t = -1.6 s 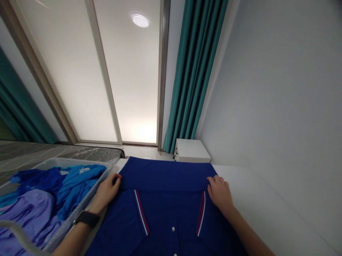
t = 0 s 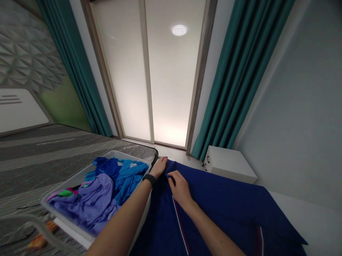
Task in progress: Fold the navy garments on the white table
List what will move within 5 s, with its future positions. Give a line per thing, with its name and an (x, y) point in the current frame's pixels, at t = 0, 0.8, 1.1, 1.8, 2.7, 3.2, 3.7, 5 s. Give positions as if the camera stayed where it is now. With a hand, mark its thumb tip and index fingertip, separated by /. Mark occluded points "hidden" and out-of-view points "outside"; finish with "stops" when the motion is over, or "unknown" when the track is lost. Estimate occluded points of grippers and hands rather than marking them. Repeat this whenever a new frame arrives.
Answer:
right hand: (170, 177)/(166, 176) (166, 199)/(161, 191) (170, 197)/(165, 189) (172, 200)/(168, 192) (176, 202)/(169, 194) (183, 208)/(179, 197) (192, 209)/(186, 199) (192, 211)/(183, 201)

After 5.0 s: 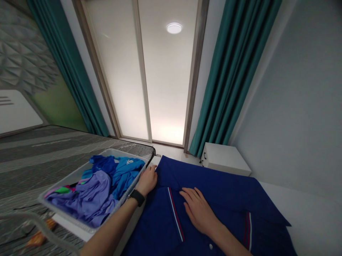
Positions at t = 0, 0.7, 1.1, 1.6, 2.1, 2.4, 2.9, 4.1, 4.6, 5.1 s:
navy polo shirt: (215, 210) (205, 220) (205, 217) (205, 215) (206, 217) (206, 221) (205, 214) (207, 217) (215, 223) (201, 206)
left hand: (155, 173)/(157, 168) (152, 183)/(156, 179) (152, 184)/(155, 180) (150, 181)/(155, 180) (151, 182)/(154, 181) (151, 182)/(154, 181) (161, 192)/(161, 179) (189, 205)/(193, 189) (218, 211)/(221, 197) (259, 215)/(259, 210)
right hand: (187, 202)/(179, 193) (189, 192)/(184, 188) (201, 192)/(191, 187) (186, 181)/(181, 178) (160, 166)/(161, 159) (160, 167)/(163, 159) (187, 176)/(189, 167) (205, 190)/(204, 179) (227, 197)/(221, 184) (267, 199)/(256, 190)

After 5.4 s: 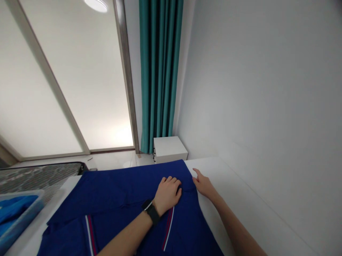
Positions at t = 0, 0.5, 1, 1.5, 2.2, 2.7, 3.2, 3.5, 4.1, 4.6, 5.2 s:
navy polo shirt: (131, 212) (131, 212) (132, 209) (133, 210) (129, 210) (126, 202) (138, 227) (137, 226) (138, 226) (138, 222) (138, 223)
left hand: (181, 188)/(182, 187) (190, 185)/(190, 183) (190, 186)/(190, 186) (192, 188)/(190, 188) (183, 187)/(183, 186) (169, 196)/(173, 190) (163, 192)/(167, 194) (161, 192)/(164, 194) (156, 197)/(159, 194) (119, 209)/(122, 207) (114, 209)/(117, 211)
right hand: (194, 177)/(192, 169) (191, 174)/(189, 168) (182, 160)/(179, 159) (182, 158)/(178, 157) (192, 180)/(187, 173) (192, 180)/(188, 176) (193, 181)/(188, 177) (193, 183)/(188, 178) (185, 184)/(180, 180) (159, 199)/(153, 198) (162, 200)/(154, 199)

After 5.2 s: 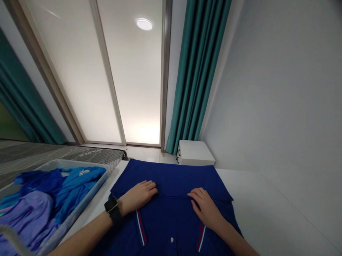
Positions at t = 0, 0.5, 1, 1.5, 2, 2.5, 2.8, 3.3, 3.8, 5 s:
left hand: (153, 194)/(155, 196) (151, 186)/(156, 183) (149, 189)/(154, 178) (147, 188)/(152, 176) (147, 178)/(150, 172) (135, 160)/(132, 162) (135, 158)/(134, 158) (145, 176)/(146, 175) stops
right hand: (194, 200)/(186, 196) (195, 194)/(188, 191) (192, 192)/(192, 180) unknown

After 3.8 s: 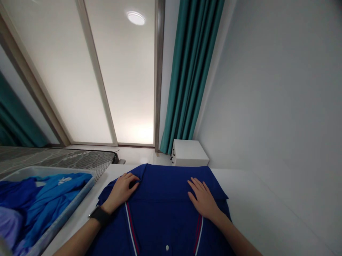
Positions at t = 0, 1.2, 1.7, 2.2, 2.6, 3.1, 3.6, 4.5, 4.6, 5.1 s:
navy polo shirt: (167, 215) (163, 214) (167, 216) (167, 214) (168, 204) (169, 213) (170, 242) stops
left hand: (139, 182)/(140, 182) (139, 182)/(140, 181) (128, 169)/(129, 169) (125, 156)/(124, 156) (126, 152)/(125, 151) (119, 157)/(117, 157) (96, 183)/(95, 182) (92, 212)/(95, 209) (92, 214)/(96, 211) (88, 215)/(92, 213)
right hand: (189, 192)/(188, 181) (204, 165)/(202, 164) (208, 167)/(206, 166) (208, 160)/(207, 160) (207, 155)/(207, 155) (215, 163)/(216, 163) (235, 192)/(232, 190) (237, 219)/(232, 219) (236, 220)/(232, 220) (237, 220)/(234, 221)

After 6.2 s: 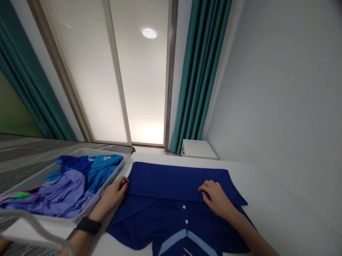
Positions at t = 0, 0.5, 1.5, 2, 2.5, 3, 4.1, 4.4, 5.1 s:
navy polo shirt: (183, 206) (183, 203) (196, 203) (195, 202) (202, 199) (195, 197) (197, 201) (197, 202) (199, 199)
left hand: (127, 183)/(129, 183) (127, 184)/(130, 183) (131, 184)/(134, 184) (129, 182)/(132, 182) (145, 167)/(147, 163) (145, 165)/(150, 164) (147, 162)/(149, 163) (147, 164)/(149, 164) (144, 161)/(148, 162)
right hand: (204, 192)/(198, 193) (150, 188)/(152, 178) (149, 195)/(148, 192) (142, 181)/(142, 182) (157, 153)/(156, 156) (143, 170)/(142, 170) (138, 195)/(136, 193) (140, 193)/(137, 193) (145, 176)/(144, 177)

